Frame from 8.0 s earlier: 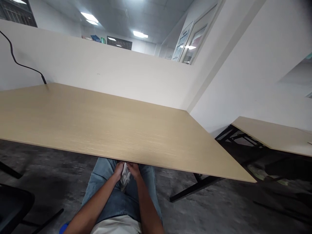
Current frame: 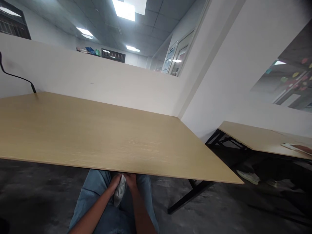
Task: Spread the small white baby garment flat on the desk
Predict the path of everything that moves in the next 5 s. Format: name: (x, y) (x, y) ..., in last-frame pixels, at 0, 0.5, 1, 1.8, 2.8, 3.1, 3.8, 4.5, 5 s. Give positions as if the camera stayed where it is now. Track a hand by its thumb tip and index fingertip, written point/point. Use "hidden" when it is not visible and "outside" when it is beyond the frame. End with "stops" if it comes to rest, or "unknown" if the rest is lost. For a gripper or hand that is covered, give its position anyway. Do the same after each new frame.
small white patterned baby shirt: hidden (121, 189) (119, 190) (133, 202) (129, 201) (129, 191) (133, 140) (135, 139) (138, 139)

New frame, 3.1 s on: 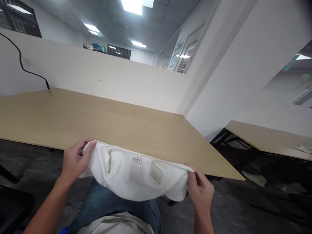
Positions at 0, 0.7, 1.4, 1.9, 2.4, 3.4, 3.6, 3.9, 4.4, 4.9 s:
small white patterned baby shirt: (136, 175) (138, 135) (140, 133) (143, 134) (139, 135) (142, 134) (143, 134) (142, 134) stops
left hand: (94, 144)/(94, 144) (121, 121)/(120, 120) (128, 110)/(126, 113) (129, 117)/(128, 119) (127, 128)/(121, 130) (122, 123)/(122, 121) (127, 125)/(124, 122) (127, 126)/(123, 122) (123, 126)/(122, 122) (126, 127)/(122, 124)
right hand: (190, 169)/(185, 166) (162, 128)/(162, 131) (162, 128)/(163, 131) (162, 125)/(162, 126) (159, 127)/(159, 130) (157, 136)/(161, 138) (158, 135)/(160, 137) (157, 136)/(162, 138) (167, 134)/(167, 133) (162, 135)/(161, 135)

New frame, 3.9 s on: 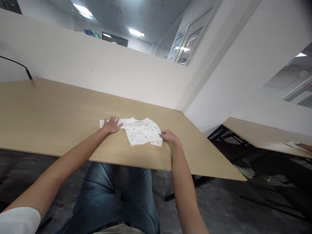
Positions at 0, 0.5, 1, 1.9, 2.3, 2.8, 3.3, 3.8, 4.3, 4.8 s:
small white patterned baby shirt: (140, 132) (137, 132) (138, 133) (135, 130) (134, 132) (134, 131) (133, 131) (133, 132) (133, 132) (135, 134)
right hand: (156, 135)/(161, 137) (167, 132)/(166, 132) (161, 134)/(160, 133) (142, 141)/(140, 143) (141, 144)/(138, 148) (127, 144)/(127, 142) (131, 143)/(130, 141) (136, 145)/(135, 146) (138, 141)/(136, 144) (153, 131)/(154, 128)

